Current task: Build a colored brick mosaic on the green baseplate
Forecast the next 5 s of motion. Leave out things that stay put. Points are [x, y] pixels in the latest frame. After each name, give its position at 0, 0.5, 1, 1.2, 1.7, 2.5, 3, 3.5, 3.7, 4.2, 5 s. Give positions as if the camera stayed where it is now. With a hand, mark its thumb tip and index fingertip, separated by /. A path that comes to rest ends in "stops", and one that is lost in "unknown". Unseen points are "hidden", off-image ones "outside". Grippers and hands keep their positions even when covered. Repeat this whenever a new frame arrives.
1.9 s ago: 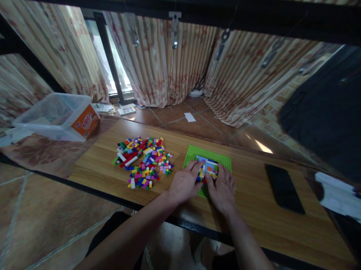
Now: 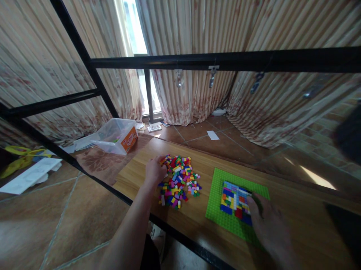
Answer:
left hand: [163, 166]/[166, 158] [173, 173]/[181, 168] [177, 174]/[182, 170] [175, 173]/[180, 170] [178, 171]/[182, 169] [232, 194]/[233, 188] [240, 200]/[237, 197] [230, 191]/[227, 192] [230, 191]/[226, 191] [230, 194]/[228, 195] [227, 195]/[227, 192]
right hand: [250, 199]/[253, 196] [248, 199]/[251, 196] [247, 200]/[251, 196] [246, 200]/[251, 196] [268, 196]/[258, 193] [240, 203]/[237, 191] [237, 201]/[232, 196] [264, 205]/[256, 204] [258, 212]/[253, 212] [252, 211]/[250, 212] [251, 204]/[251, 211]

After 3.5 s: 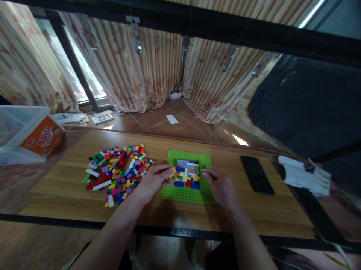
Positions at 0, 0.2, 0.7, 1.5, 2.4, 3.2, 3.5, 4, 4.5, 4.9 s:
yellow rectangular brick: [172, 173] [173, 171] [174, 172] [175, 173] [185, 184] [196, 182] stops
left hand: [177, 170]/[177, 171] [178, 170]/[177, 170] [178, 172]/[178, 173] [178, 174]/[179, 171] [188, 178]/[185, 185] [179, 176]/[179, 179] [179, 176]/[179, 179] [190, 190]/[194, 178] [193, 198]/[196, 179] [193, 196]/[194, 179]
right hand: [204, 172]/[200, 173] [202, 179]/[199, 180] [198, 180]/[197, 181] [197, 175]/[198, 180] [187, 188]/[182, 182] [197, 186]/[196, 181] [196, 185]/[196, 180] [199, 175]/[202, 179] [197, 176]/[201, 183] [197, 176]/[200, 184]

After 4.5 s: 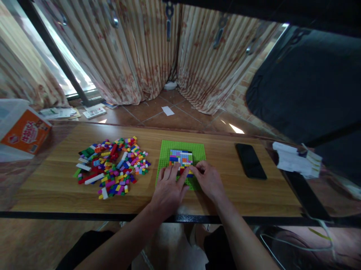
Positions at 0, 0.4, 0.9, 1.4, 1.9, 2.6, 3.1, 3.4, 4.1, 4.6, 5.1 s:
small pink brick: hidden hidden hidden hidden hidden hidden hidden [135, 176] [186, 175] stops
left hand: [186, 186]/[189, 169] [187, 185]/[188, 169] [181, 179]/[181, 161] [165, 168]/[166, 154] [168, 172]/[170, 157] [108, 147]/[106, 139] [101, 147]/[101, 141] [109, 146]/[108, 141] [168, 171]/[171, 157] [168, 173]/[172, 158] [168, 174]/[169, 155]
right hand: [191, 166]/[194, 172] [191, 165]/[194, 173] [201, 158]/[199, 168] [188, 163]/[192, 169] [188, 164]/[192, 171] [138, 188]/[135, 185] [131, 183]/[133, 184] [136, 178]/[135, 179] [188, 177]/[187, 176] [187, 175]/[185, 176] [188, 176]/[184, 177]

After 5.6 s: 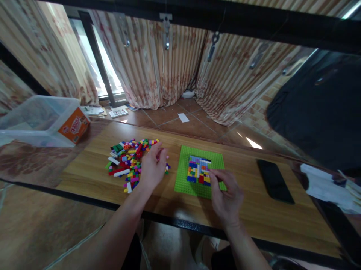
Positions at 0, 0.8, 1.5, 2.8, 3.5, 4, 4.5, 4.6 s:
left hand: [166, 151]/[164, 144] [153, 147]/[153, 142] [158, 149]/[159, 144] [172, 158]/[177, 154] [174, 160]/[177, 156] [169, 157]/[173, 153] [168, 167]/[170, 166] [168, 167]/[169, 166]
right hand: [214, 175]/[210, 174] [173, 170]/[168, 164] [179, 177]/[174, 175] [208, 181]/[207, 183] [209, 174]/[215, 171] [207, 176]/[212, 173] [216, 173]/[216, 170] [217, 172]/[217, 169]

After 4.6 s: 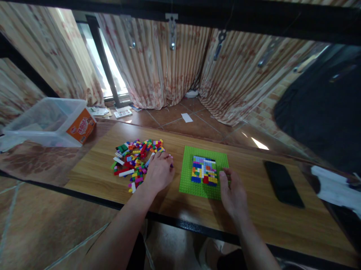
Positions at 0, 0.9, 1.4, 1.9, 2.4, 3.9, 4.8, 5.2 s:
small purple brick: hidden [207, 177] [199, 169] [194, 169] [194, 170] hidden hidden hidden
left hand: [171, 167]/[173, 166] [207, 179]/[211, 179] [196, 173]/[201, 172] [191, 174]/[195, 168] [192, 175]/[194, 168] [152, 154]/[156, 155] [158, 174]/[162, 177] [198, 181]/[200, 179]
right hand: [222, 172]/[222, 170] [210, 178]/[203, 176] [221, 178]/[220, 180] [214, 183]/[213, 183] [214, 182]/[216, 182] [216, 177]/[217, 178] [201, 177]/[200, 181] [199, 181]/[195, 177]

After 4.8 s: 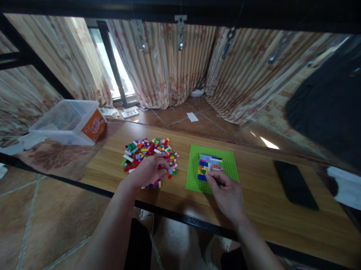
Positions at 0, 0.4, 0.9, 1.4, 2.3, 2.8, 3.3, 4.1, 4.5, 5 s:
left hand: [166, 171]/[169, 174] [205, 178]/[207, 176] [200, 172]/[203, 169] [199, 175]/[202, 167] [199, 176]/[202, 167] [199, 177]/[201, 168] [201, 180]/[204, 169] [163, 143]/[161, 140] [133, 140]/[130, 139] [128, 141]/[127, 140]
right hand: [208, 175]/[206, 179] [207, 179]/[202, 175] [231, 176]/[228, 176] [227, 182]/[223, 182] [225, 180]/[224, 181] [225, 180]/[223, 181] [231, 172]/[226, 174] [215, 172]/[211, 172] [151, 197]/[144, 192] [153, 185]/[148, 183]

